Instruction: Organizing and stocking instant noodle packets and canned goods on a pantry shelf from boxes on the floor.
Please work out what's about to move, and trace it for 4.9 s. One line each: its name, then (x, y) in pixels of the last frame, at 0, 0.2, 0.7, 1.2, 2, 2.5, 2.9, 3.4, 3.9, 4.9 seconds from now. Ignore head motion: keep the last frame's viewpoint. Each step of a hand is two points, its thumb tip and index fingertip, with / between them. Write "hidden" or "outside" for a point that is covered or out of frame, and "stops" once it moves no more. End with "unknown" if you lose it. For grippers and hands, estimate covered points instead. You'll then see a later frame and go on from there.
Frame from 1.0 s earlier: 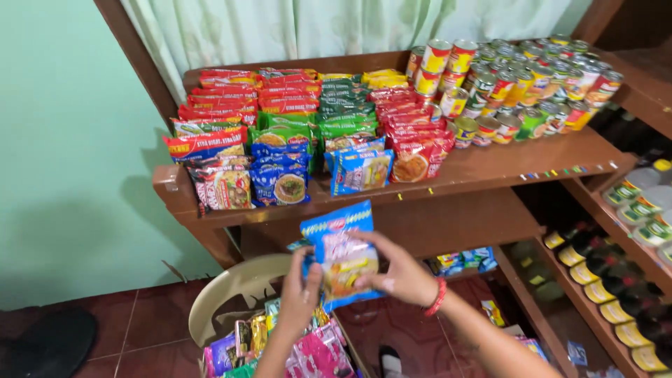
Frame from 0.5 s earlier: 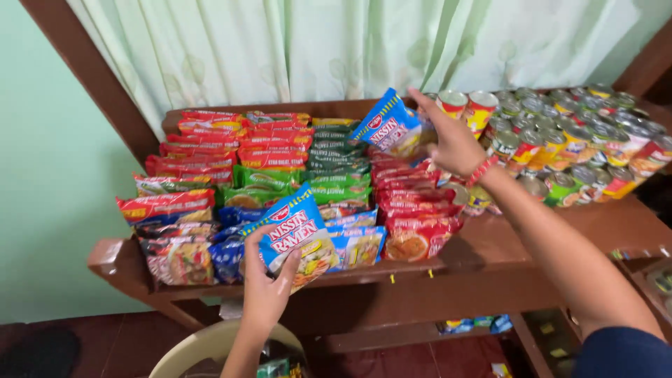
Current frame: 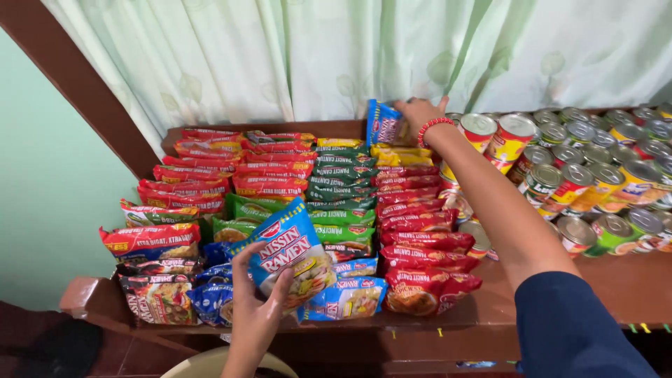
light blue Nissin Ramen packet: (392, 126) (388, 128) (390, 126) (384, 111) (384, 111) (384, 111) hidden hidden hidden hidden
light blue Nissin Ramen packet: (287, 257) (292, 242) (322, 219) (344, 200) (388, 138) (385, 133) (390, 148) hidden hidden hidden
left hand: (290, 271)/(263, 246) (294, 258)/(269, 233) (322, 234)/(304, 206) (338, 210)/(319, 180) (318, 241)/(294, 205) (327, 250)/(307, 214) (318, 317)/(315, 279) outside outside outside
right hand: (407, 136)/(395, 109) (400, 131)/(391, 109) (402, 137)/(389, 107) (354, 206)/(338, 163) (394, 137)/(369, 105) (384, 144)/(349, 123) (369, 233)/(344, 197) outside outside outside

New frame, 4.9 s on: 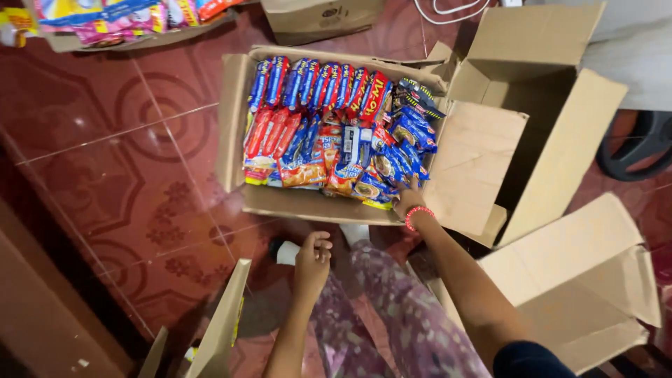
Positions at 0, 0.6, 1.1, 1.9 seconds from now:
dark blue noodle packet: (376, 189) (361, 188) (327, 208) (327, 216)
left hand: (325, 250)/(327, 236) (326, 216)/(310, 205) (331, 210)/(320, 199) (330, 216)/(322, 203)
right hand: (393, 199)/(392, 182) (390, 226)/(380, 205) (390, 180)/(390, 164) (390, 196)/(388, 178)

